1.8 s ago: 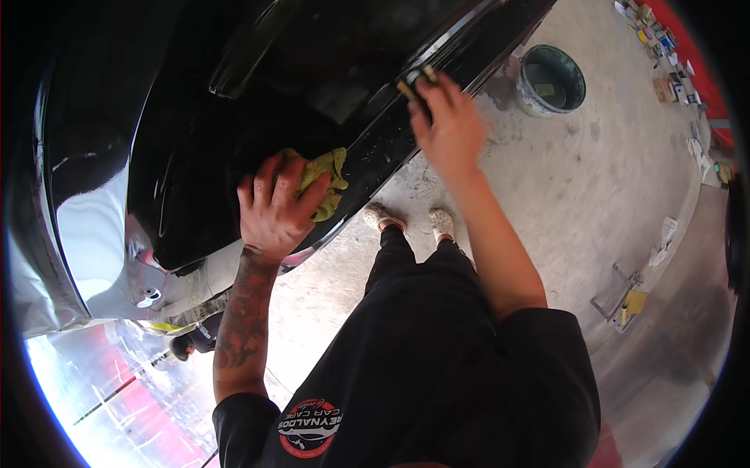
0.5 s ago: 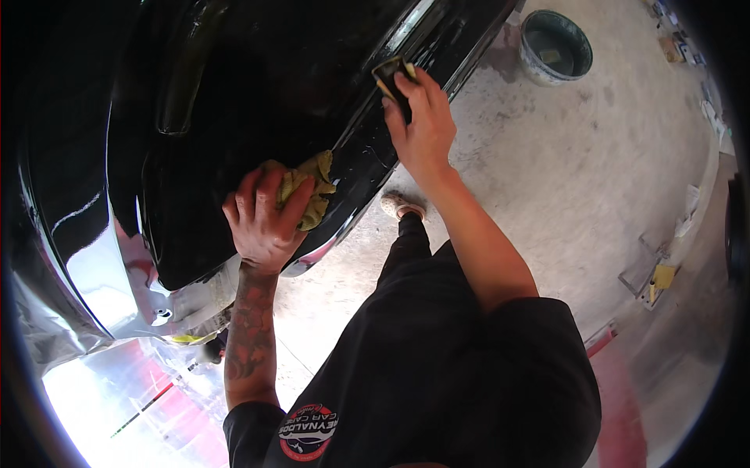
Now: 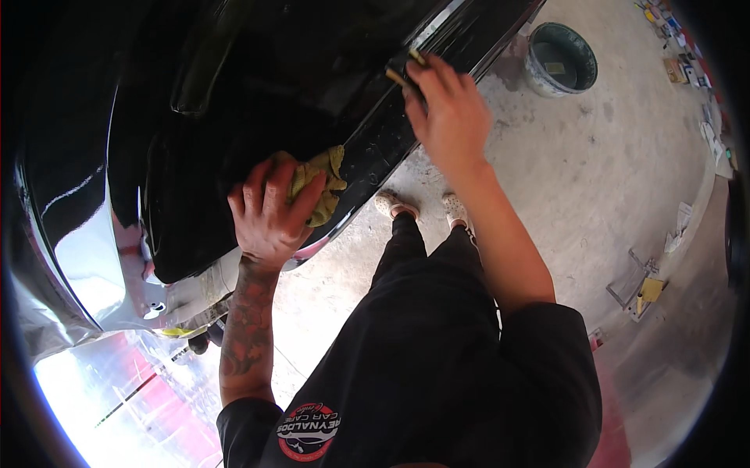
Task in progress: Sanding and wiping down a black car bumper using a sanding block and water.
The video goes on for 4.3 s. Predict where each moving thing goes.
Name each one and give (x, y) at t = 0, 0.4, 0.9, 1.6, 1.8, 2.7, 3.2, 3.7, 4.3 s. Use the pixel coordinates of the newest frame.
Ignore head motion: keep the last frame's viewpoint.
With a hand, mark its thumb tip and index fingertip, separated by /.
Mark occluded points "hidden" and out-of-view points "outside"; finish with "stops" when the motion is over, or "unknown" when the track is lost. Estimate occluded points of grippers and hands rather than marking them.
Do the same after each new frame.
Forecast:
green microfiber cloth: (316, 183) (317, 183) (325, 177) (315, 183) (314, 183) (355, 211) (300, 195) stops
sanding block with sandpaper: (409, 75) (414, 58) (414, 59) (414, 58) (406, 63) (404, 189) (407, 83) (417, 57) (415, 59)
left hand: (311, 193)/(319, 172) (307, 194)/(319, 172) (305, 195)/(319, 171) (298, 200)/(318, 171) (309, 194)/(316, 174) (379, 175)/(372, 139) (293, 198)/(307, 174) (302, 194)/(314, 174) (302, 194)/(313, 174)
right hand: (411, 97)/(410, 70) (415, 79)/(415, 55) (416, 77)/(415, 52) (410, 81)/(413, 57) (408, 84)/(410, 60) (396, 193)/(392, 159) (411, 99)/(410, 69) (414, 84)/(409, 56) (409, 91)/(405, 63)

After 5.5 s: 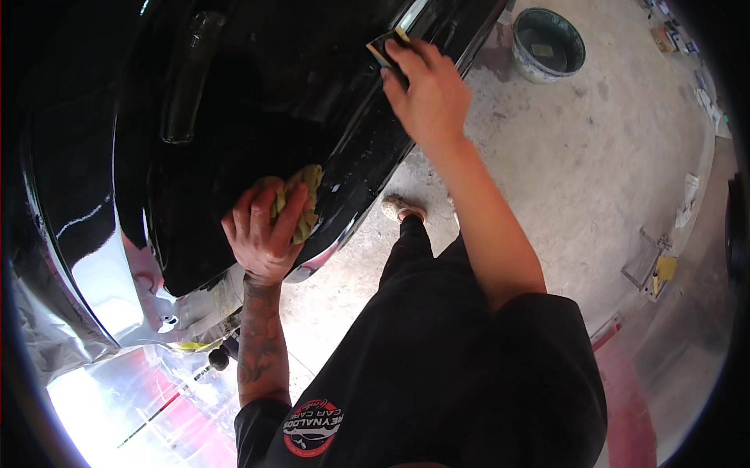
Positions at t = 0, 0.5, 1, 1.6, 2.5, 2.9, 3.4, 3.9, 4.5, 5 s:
green microfiber cloth: (299, 201) (300, 200) (301, 201) (300, 201) (301, 203) (304, 203) (304, 205) (316, 201) (326, 159) (337, 190)
sanding block with sandpaper: (390, 53) (368, 82) (376, 71) (396, 54) (394, 48) (384, 61) (375, 64) (430, 137) (520, 226) (501, 224)
left hand: (298, 200)/(303, 183) (299, 201)/(301, 183) (295, 205)/(304, 182) (299, 202)/(305, 180) (303, 203)/(304, 184) (304, 205)/(305, 185) (305, 205)/(306, 186) (308, 207)/(328, 178) (313, 166)/(316, 150) (326, 137)/(346, 62)
right hand: (384, 81)/(383, 54) (371, 101)/(366, 74) (383, 77)/(383, 51) (394, 82)/(389, 56) (394, 79)/(388, 52) (384, 86)/(381, 58) (378, 82)/(375, 54) (423, 153)/(429, 125) (514, 217)/(520, 199) (498, 219)/(502, 200)

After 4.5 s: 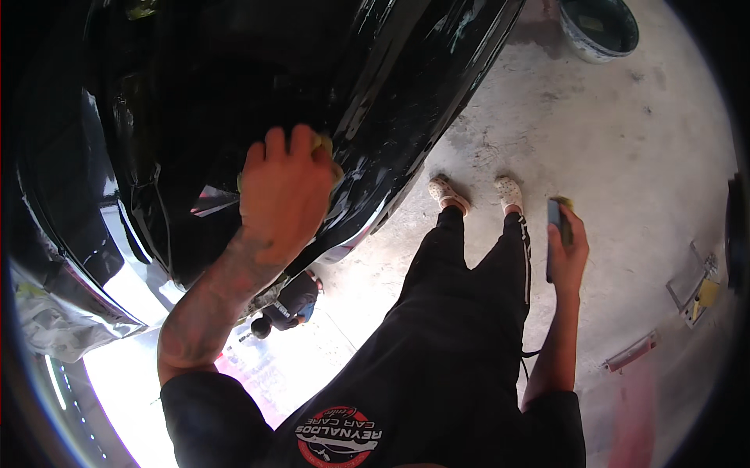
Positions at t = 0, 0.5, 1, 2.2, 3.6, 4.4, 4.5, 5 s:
green microfiber cloth: (325, 158) (332, 194) (331, 207) (342, 203) (370, 217) (337, 201) stops
sanding block with sandpaper: (558, 234) (537, 228) (536, 228) (493, 216) (434, 239) (400, 76) (395, 75) (391, 61)
left hand: (311, 166)/(312, 150) (320, 136)/(333, 50) (325, 152)/(330, 72) (337, 146)/(331, 63) (382, 178)/(370, 162) (337, 200)/(323, 191) (340, 201)/(325, 192) unknown
right hand: (552, 222)/(561, 202) (535, 222)/(542, 199) (534, 220)/(541, 199) (491, 203)/(499, 182) (427, 241)/(418, 207) (408, 94)/(395, 61) (405, 93)/(387, 60) (401, 76)/(377, 46)

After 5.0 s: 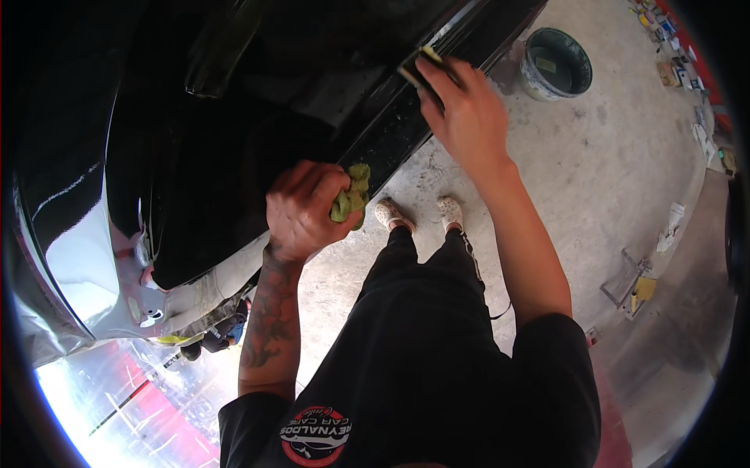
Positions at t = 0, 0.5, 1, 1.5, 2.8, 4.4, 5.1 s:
sanding block with sandpaper: (425, 75) (424, 77) (430, 53) (424, 48) (424, 58) (422, 51) (419, 51)
right hand: (427, 89)/(421, 59) (429, 96)/(421, 65) (434, 73)/(428, 41) (426, 70)/(422, 38) (424, 79)/(421, 49) (425, 71)/(421, 42) (424, 75)/(417, 44)

